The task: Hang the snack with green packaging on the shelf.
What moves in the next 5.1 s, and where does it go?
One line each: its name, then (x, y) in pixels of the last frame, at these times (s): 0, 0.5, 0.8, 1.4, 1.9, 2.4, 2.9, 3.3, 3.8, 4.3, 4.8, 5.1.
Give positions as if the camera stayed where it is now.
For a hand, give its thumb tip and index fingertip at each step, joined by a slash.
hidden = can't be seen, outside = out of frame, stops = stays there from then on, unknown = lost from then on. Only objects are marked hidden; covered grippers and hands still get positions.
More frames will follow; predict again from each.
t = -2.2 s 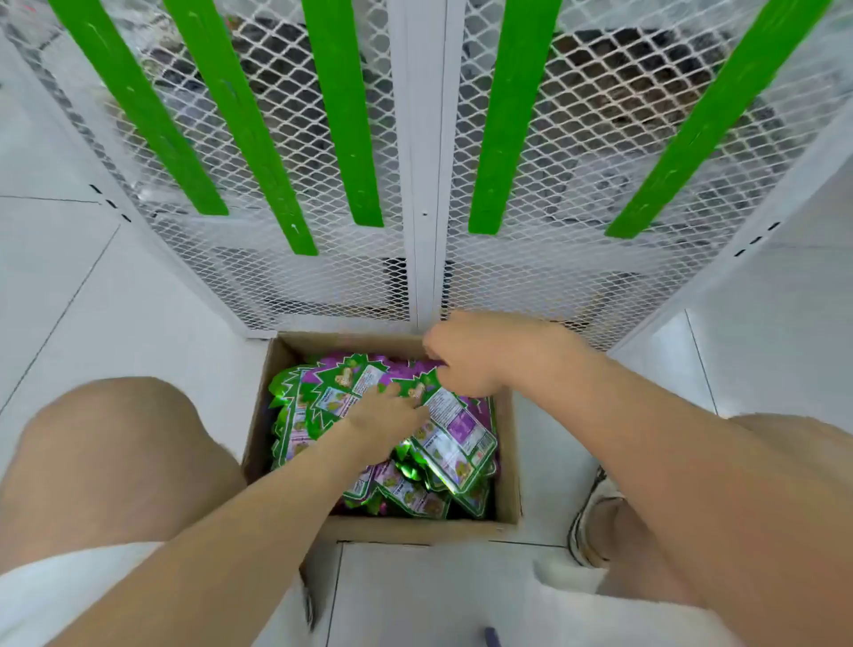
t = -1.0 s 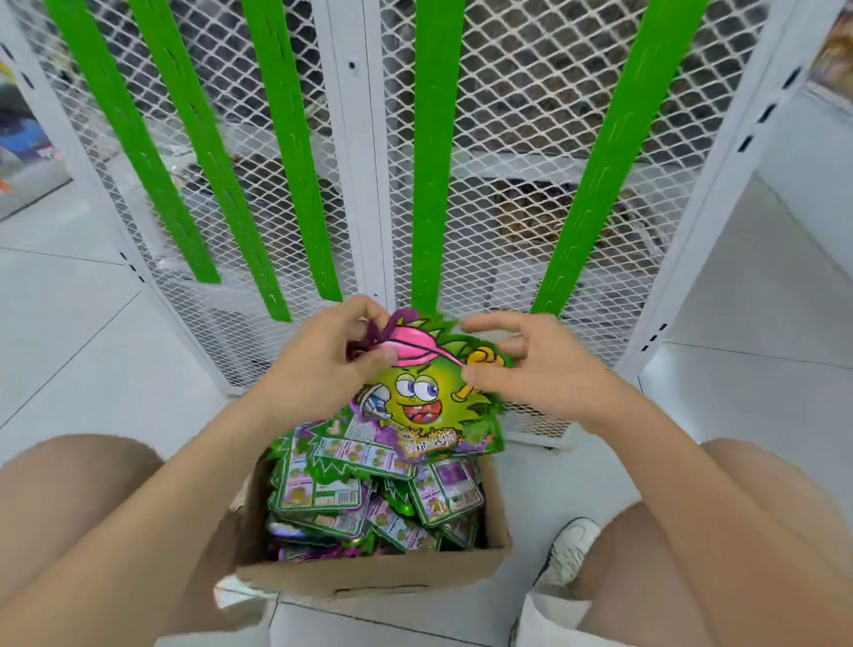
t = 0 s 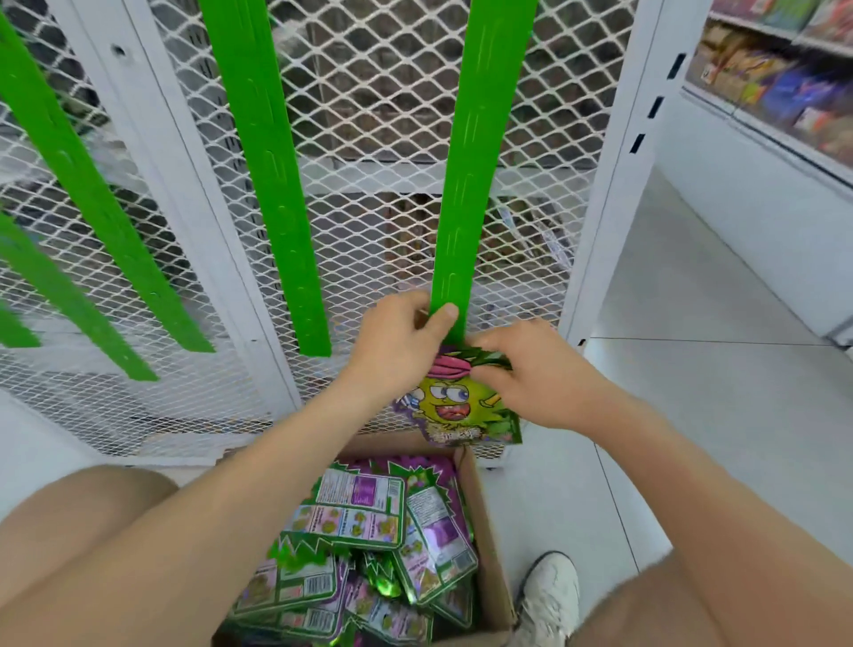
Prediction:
green cartoon snack packet: (456, 398) (375, 611) (364, 532) (390, 542) (425, 488) (394, 433) (394, 433) (394, 433) (394, 433) (394, 433) (394, 433) hidden
green cartoon snack packet: (349, 510) (349, 510) (349, 510) (349, 510) (349, 510) (360, 518) (331, 488) (351, 503) (454, 432) (465, 376) (467, 394) (465, 429)
left hand: (452, 305)/(445, 332) (421, 355)/(413, 382) (423, 356)/(397, 398) (415, 411)/(419, 434) (401, 426)/(407, 409) (325, 518)/(322, 509) (279, 507)/(306, 464) (367, 468)/(367, 433) (453, 373)/(433, 339) (442, 310)/(418, 272) (447, 306)/(429, 342) (453, 314)/(431, 350)
right hand: (473, 370)/(465, 368) (435, 438)/(429, 453) (421, 392)/(435, 424) (444, 405)/(479, 446) (479, 431)/(516, 451) (387, 550)/(397, 520) (387, 485)/(358, 473) (387, 483)/(386, 399) (460, 379)/(471, 377) (464, 321)/(454, 302) (473, 348)/(460, 327) (474, 364)/(479, 361)

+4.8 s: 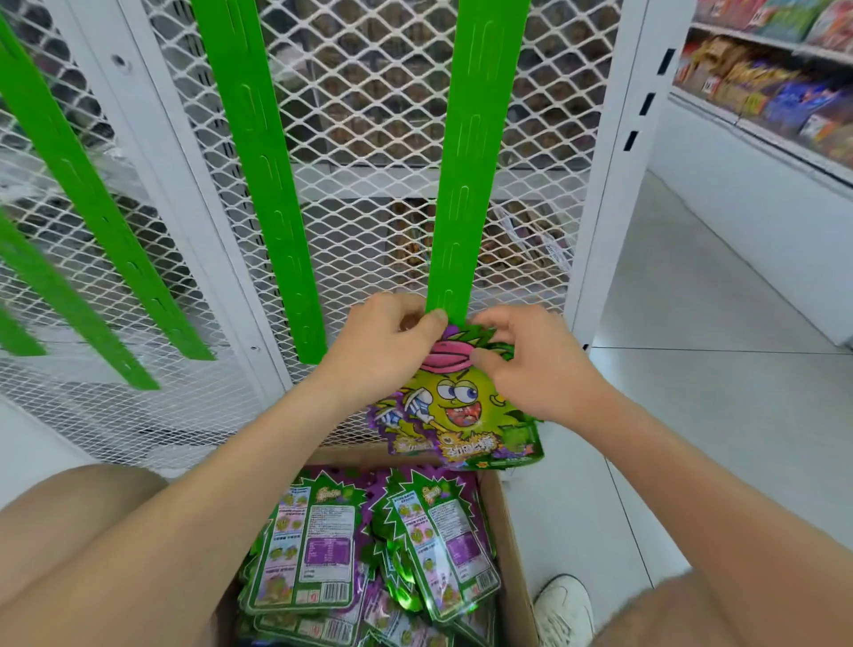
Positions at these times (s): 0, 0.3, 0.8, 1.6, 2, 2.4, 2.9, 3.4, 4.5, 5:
green cartoon snack packet: (464, 398) (460, 434) (456, 428) (449, 379) (449, 379) (449, 379) (449, 379) hidden hidden hidden
green cartoon snack packet: (309, 544) (309, 544) (309, 544) (309, 544) (312, 537) (344, 512) (419, 477) (431, 378) (477, 362) (463, 377)
left hand: (443, 309)/(425, 345) (449, 316)/(428, 354) (448, 337)/(437, 369) (379, 425)/(382, 396) (329, 628)/(337, 540) (347, 489)/(345, 489) (364, 442)/(348, 364) (423, 349)/(412, 340) (472, 278)/(474, 311) (444, 280)/(445, 318)
right hand: (472, 352)/(458, 332) (471, 367)/(476, 364) (468, 347)/(490, 374) (422, 438)/(420, 424) (383, 511)/(386, 499) (422, 493)/(429, 479) (469, 465)/(482, 446) (493, 334)/(483, 324) (497, 279)/(492, 303) (477, 302)/(494, 332)

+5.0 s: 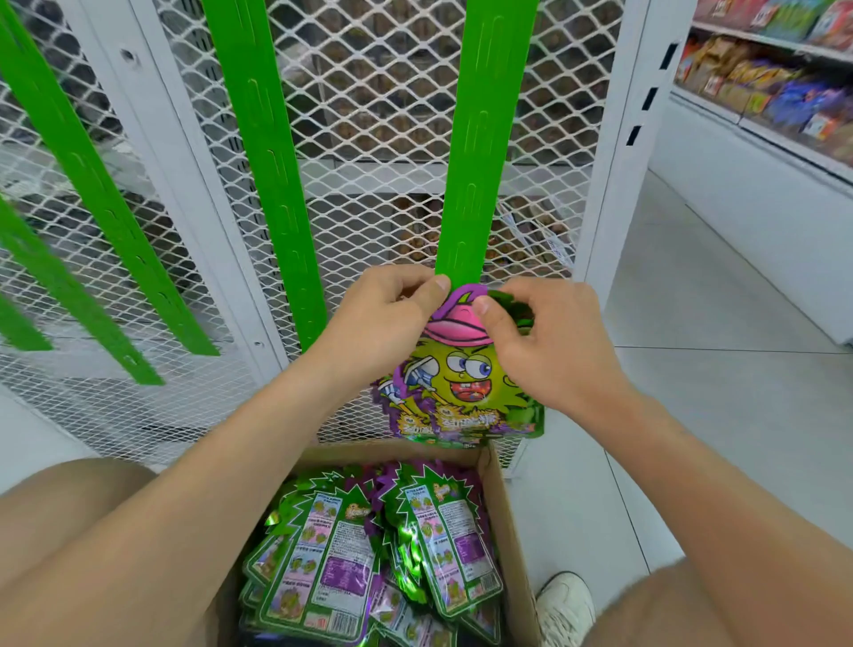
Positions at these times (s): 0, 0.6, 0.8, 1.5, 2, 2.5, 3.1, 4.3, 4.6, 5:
green cartoon snack packet: (467, 367) (464, 380) (459, 381) (449, 382) (456, 382) (453, 388) (469, 412) (453, 392) (441, 370) (450, 345)
green cartoon snack packet: (324, 560) (324, 560) (324, 560) (324, 560) (324, 560) (324, 560) (324, 560) (324, 560) (324, 560) (323, 583)
left hand: (447, 274)/(448, 312) (455, 288)/(468, 310) (453, 290)/(462, 316) (449, 267)/(453, 296) (450, 292)/(460, 310) (445, 261)/(457, 302) (445, 278)/(442, 313) (448, 302)/(454, 330) (429, 323)/(445, 288) (368, 529)/(358, 502)
right hand: (480, 296)/(497, 326) (480, 280)/(494, 319) (478, 282)/(494, 324) (474, 298)/(490, 330) (477, 288)/(500, 323) (460, 326)/(464, 331) (477, 327)/(496, 341) (470, 304)/(496, 337) (485, 327)/(490, 306) (408, 511)/(415, 495)

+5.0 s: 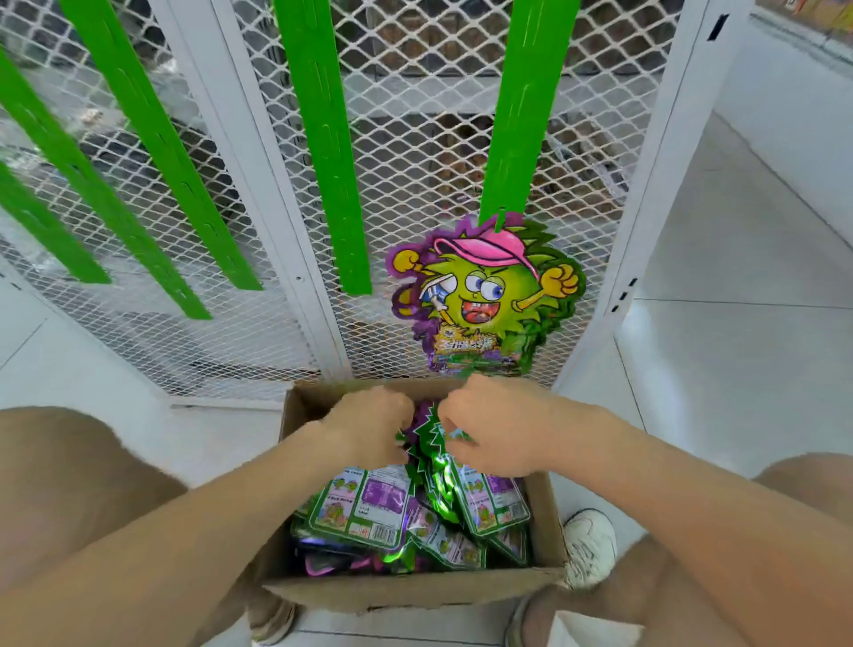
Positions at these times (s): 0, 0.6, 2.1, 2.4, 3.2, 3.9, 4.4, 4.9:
green cartoon snack packet: (365, 499) (407, 447) (521, 209) (520, 239) (491, 389) (517, 406) (524, 253) (532, 226)
left hand: (406, 455)/(396, 431) (391, 439)/(386, 441) (517, 158)/(534, 139) (511, 158)/(502, 194) (461, 237)/(451, 178) (446, 221)/(446, 154) (487, 145)/(514, 148) (526, 171)/(547, 169)
right hand: (447, 435)/(453, 423) (474, 424)/(479, 420) (541, 195)/(540, 144) (525, 172)/(564, 140) (551, 380)/(560, 378) (524, 374)/(541, 373) (567, 185)/(526, 182) (562, 152)/(577, 116)

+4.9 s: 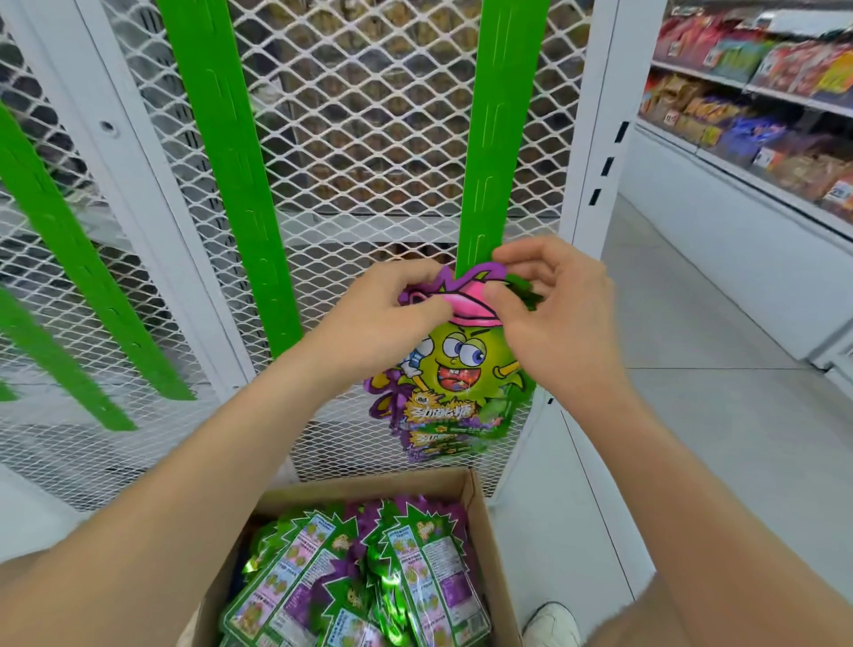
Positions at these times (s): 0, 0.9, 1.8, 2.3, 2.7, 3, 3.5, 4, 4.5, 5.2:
green cartoon snack packet: (460, 354) (441, 387) (422, 386) (430, 365) (430, 365) (430, 365) hidden hidden hidden hidden
green cartoon snack packet: (349, 624) (349, 624) (349, 624) (349, 624) (383, 627) (379, 562) (421, 394) (457, 311) (443, 335) (433, 338)
left hand: (452, 303)/(471, 301) (423, 300)/(425, 338) (386, 331)/(392, 286) (338, 587)/(316, 586) (353, 562)/(355, 543) (358, 461)/(362, 466) (371, 286)/(392, 242) (458, 220)/(461, 259) (435, 233)/(448, 277) (363, 310)/(366, 304)
right hand: (483, 286)/(492, 258) (468, 298)/(481, 308) (474, 338)/(475, 317) (397, 528)/(415, 524) (395, 559)/(420, 532) (398, 524)/(400, 506) (467, 333)/(463, 324) (502, 235)/(490, 242) (477, 239)/(480, 262) (433, 347)/(420, 328)

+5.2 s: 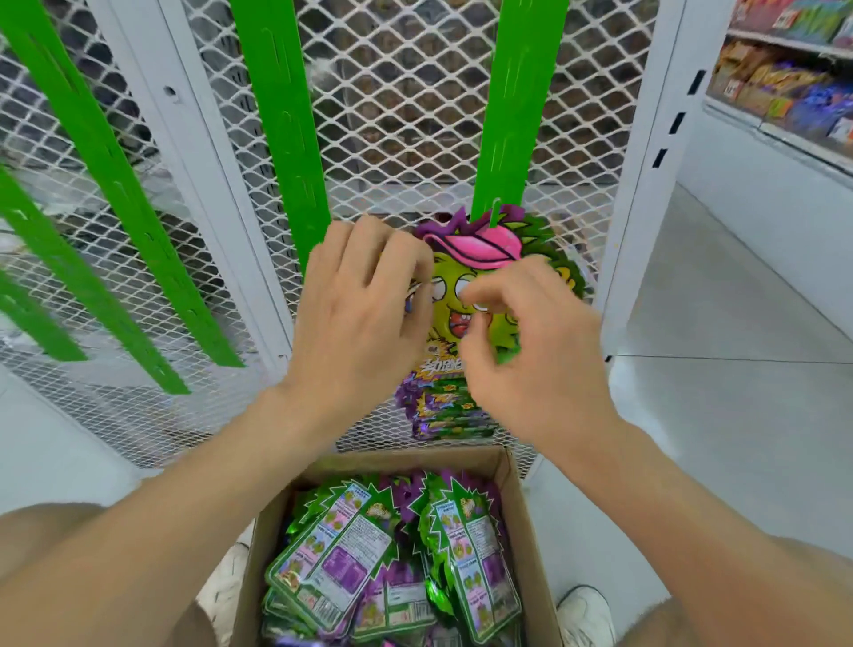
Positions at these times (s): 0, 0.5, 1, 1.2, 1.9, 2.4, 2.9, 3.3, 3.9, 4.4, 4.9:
green cartoon snack packet: (333, 554) (341, 553) (370, 560) (357, 527) (447, 329) (523, 166) (538, 185) (563, 166) (544, 197) (524, 215) (530, 224)
left hand: (409, 277)/(413, 271) (354, 571)/(326, 525) (342, 582)/(352, 534) (354, 506)/(342, 500) (436, 310)/(436, 289) (505, 131)/(497, 104) (495, 196)/(511, 162) (529, 185)/(539, 165) (482, 187)/(513, 173) (484, 224)/(494, 176) (492, 226)/(518, 161)
right hand: (480, 315)/(468, 295) (398, 467)/(411, 470) (427, 494)/(447, 493) (426, 553)/(427, 490) (515, 281)/(500, 273) (562, 131)/(553, 130) (536, 151)/(554, 117) (572, 136)/(621, 100) (570, 160)/(579, 106) (537, 200)/(542, 167) (535, 180)/(519, 181)

